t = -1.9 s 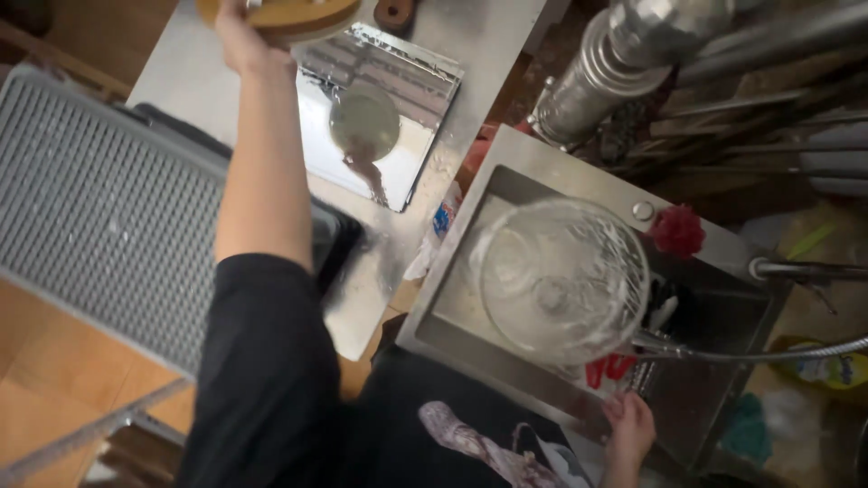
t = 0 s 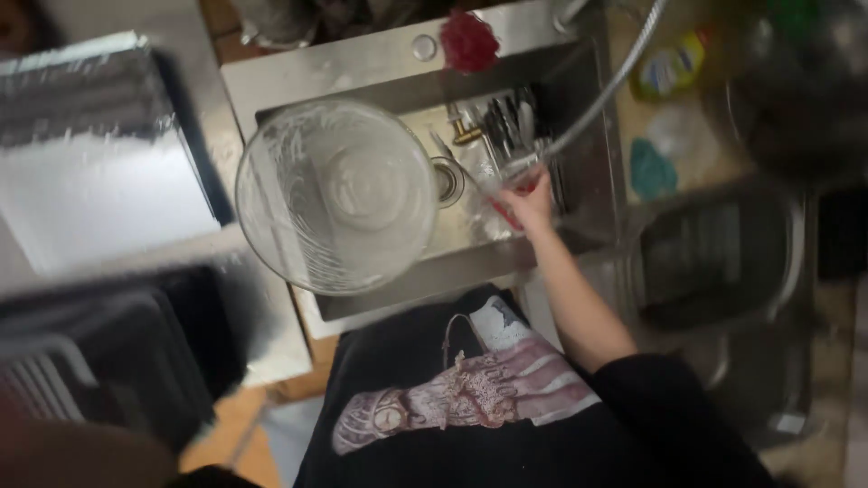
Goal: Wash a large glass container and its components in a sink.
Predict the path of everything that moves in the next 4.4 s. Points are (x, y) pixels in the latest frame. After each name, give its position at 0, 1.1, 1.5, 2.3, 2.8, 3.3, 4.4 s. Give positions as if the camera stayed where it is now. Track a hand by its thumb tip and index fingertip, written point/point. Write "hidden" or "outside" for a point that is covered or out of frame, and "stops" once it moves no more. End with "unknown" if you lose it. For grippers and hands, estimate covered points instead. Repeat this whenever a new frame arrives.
brass spigot: (464, 130) (483, 199) (487, 200) (493, 201) (507, 199) (506, 199) (499, 254)
right hand: (498, 193)/(518, 178) (481, 200)/(486, 192) (521, 227)/(523, 230) (505, 196)/(494, 195) (525, 186)/(502, 190) (528, 184)/(519, 187) (522, 263)/(521, 245)

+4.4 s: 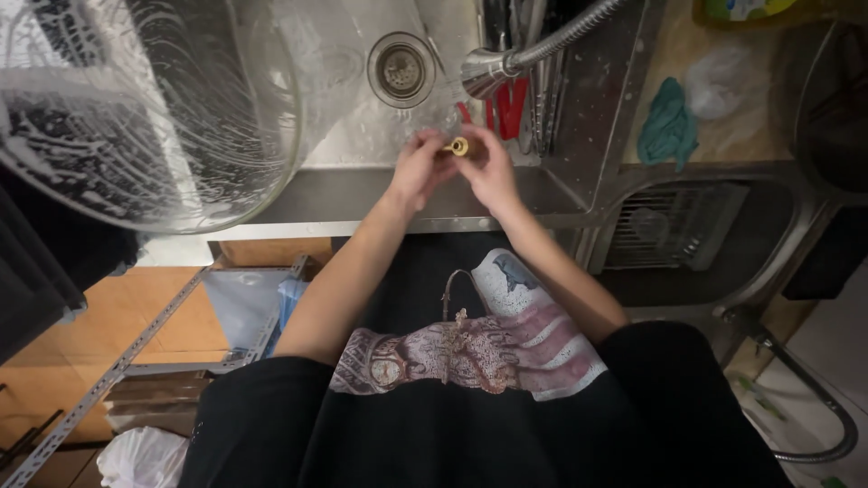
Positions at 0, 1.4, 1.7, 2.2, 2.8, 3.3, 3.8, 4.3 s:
brass spigot: (457, 146) (380, 187) (382, 188) (384, 187) (377, 189) (383, 184) (390, 183) (433, 147)
left hand: (441, 139)/(443, 136) (379, 138)/(375, 125) (380, 139)/(375, 128) (379, 140)/(375, 129) (372, 140)/(367, 131) (380, 137)/(377, 127) (392, 132)/(389, 122) (456, 82)/(449, 79)
right hand: (460, 157)/(461, 131) (450, 97)/(488, 64) (511, 81)/(515, 70) (522, 79)/(527, 48) (526, 59)/(526, 63) (526, 53)/(529, 56) (463, 55)/(440, 54) (500, 63)/(466, 58)

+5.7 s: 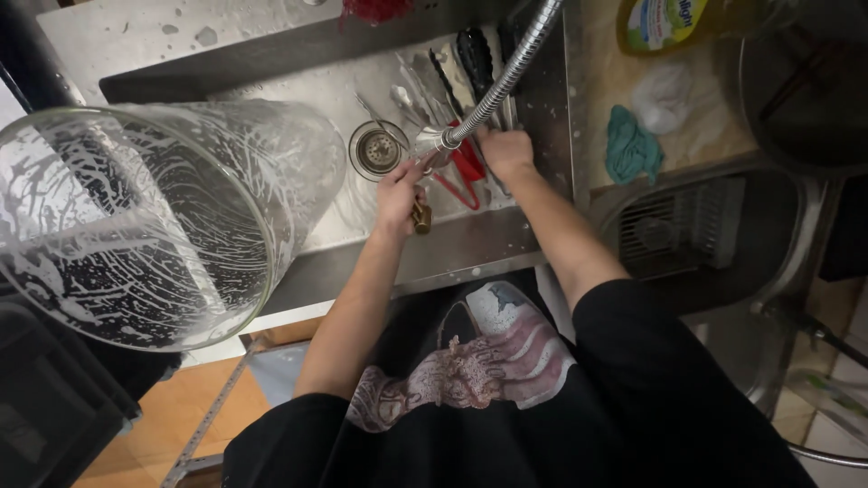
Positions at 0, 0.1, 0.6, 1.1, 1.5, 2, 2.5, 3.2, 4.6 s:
brass spigot: (420, 216) (418, 214) (423, 210) (400, 216) (399, 224) (431, 203) (407, 197) hidden (440, 175)
white ring washer: (425, 165) (423, 163) (421, 159) (400, 167) (399, 174) hidden hidden hidden hidden
left hand: (418, 166)/(420, 159) (418, 165)/(422, 160) (418, 160)/(422, 156) (395, 167)/(397, 162) (393, 173)/(395, 169) (427, 154)/(434, 151) (398, 138)/(409, 141) (418, 147)/(432, 142) (443, 183)/(430, 179)
right hand: (488, 140)/(486, 136) (486, 134)/(482, 124) (472, 121)/(476, 115) (446, 140)/(429, 148) (444, 124)/(426, 141) (462, 145)/(461, 153) (407, 138)/(404, 135) (459, 150)/(445, 151) (435, 189)/(439, 181)

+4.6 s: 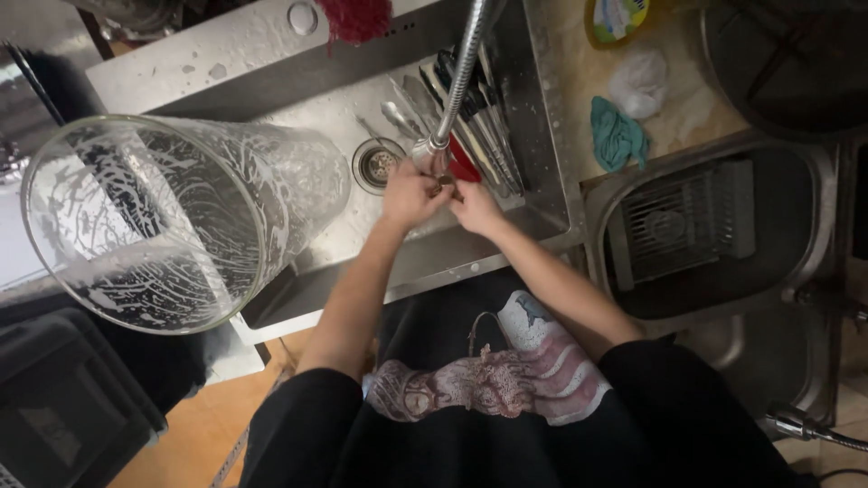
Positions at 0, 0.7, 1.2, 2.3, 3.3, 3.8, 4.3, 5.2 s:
brass spigot: (446, 184) (459, 182) (460, 181) (424, 182) (422, 196) (436, 196) (430, 187) (412, 181)
silver metal nut: hidden (476, 199) hidden hidden hidden hidden hidden (449, 223)
left hand: (449, 191)/(437, 189) (434, 180)/(435, 175) (442, 174)/(438, 160) (415, 179)/(406, 172) (395, 180)/(422, 182) (410, 182)/(438, 186) (410, 181)/(435, 178) (402, 192)/(407, 179)
right hand: (443, 198)/(447, 191) (457, 179)/(452, 182) (457, 173)/(450, 181) (434, 184)/(432, 159) (451, 189)/(451, 182) (456, 194)/(454, 187) (441, 198)/(445, 184) (426, 211)/(421, 210)

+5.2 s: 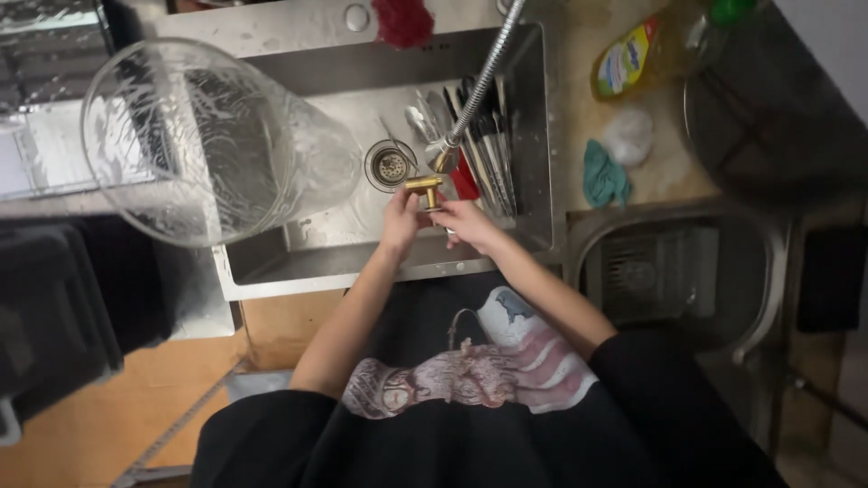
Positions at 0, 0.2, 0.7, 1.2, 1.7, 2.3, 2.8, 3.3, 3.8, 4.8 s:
brass spigot: (426, 187) (409, 182) (416, 192) (455, 207) (376, 217) (388, 210) (410, 180) (432, 192) (422, 206) (225, 278)
silver metal nut: (450, 232) (441, 224) (471, 199) (477, 214) hidden hidden hidden hidden hidden (251, 269)
left hand: (414, 195)/(421, 185) (400, 191)/(405, 182) (420, 198)/(407, 183) (458, 222)/(445, 189) (374, 220)/(364, 210) (383, 207)/(377, 201) (407, 180)/(404, 178) (441, 194)/(428, 181) (430, 218)/(416, 198) (203, 272)/(205, 260)
right hand: (433, 216)/(427, 216) (422, 213)/(417, 204) (459, 182)/(451, 178) (476, 193)/(462, 191) (442, 147)/(420, 159) (448, 154)/(436, 157) (495, 83)/(491, 98) outside/(565, 2) (508, 124)/(511, 132) (233, 277)/(238, 267)

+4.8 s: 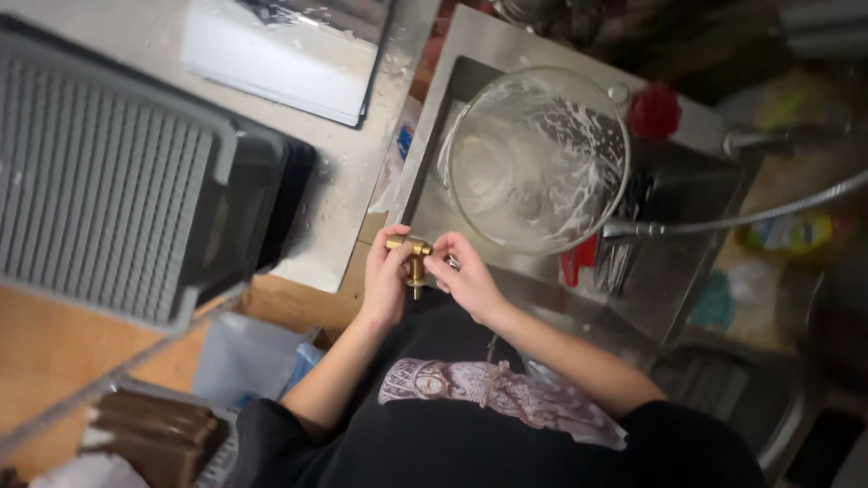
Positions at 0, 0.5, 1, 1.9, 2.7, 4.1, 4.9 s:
large glass container: (532, 160) (532, 160) (532, 160) (532, 160) (532, 160) (544, 182) (648, 202)
brass spigot: (412, 255) (507, 305) (636, 77) (549, 63) stops
silver metal nut: (452, 262) hidden hidden hidden (580, 83) (599, 71) (599, 71)
flexible chrome faucet: (766, 214) (766, 214) (766, 214) (766, 214) (766, 214) (766, 214) (826, 174)
left hand: (408, 244)/(406, 230) (407, 245)/(437, 227) (323, 217)/(322, 200) (392, 220)/(401, 212) (398, 214)/(405, 207) (503, 182)/(506, 121) (570, 223)/(541, 173)
right hand: (430, 260)/(433, 252) (496, 309)/(489, 290) (642, 89)/(634, 85) (589, 65)/(590, 60) (597, 78)/(599, 56) (601, 191)/(595, 185) (715, 256)/(692, 218)

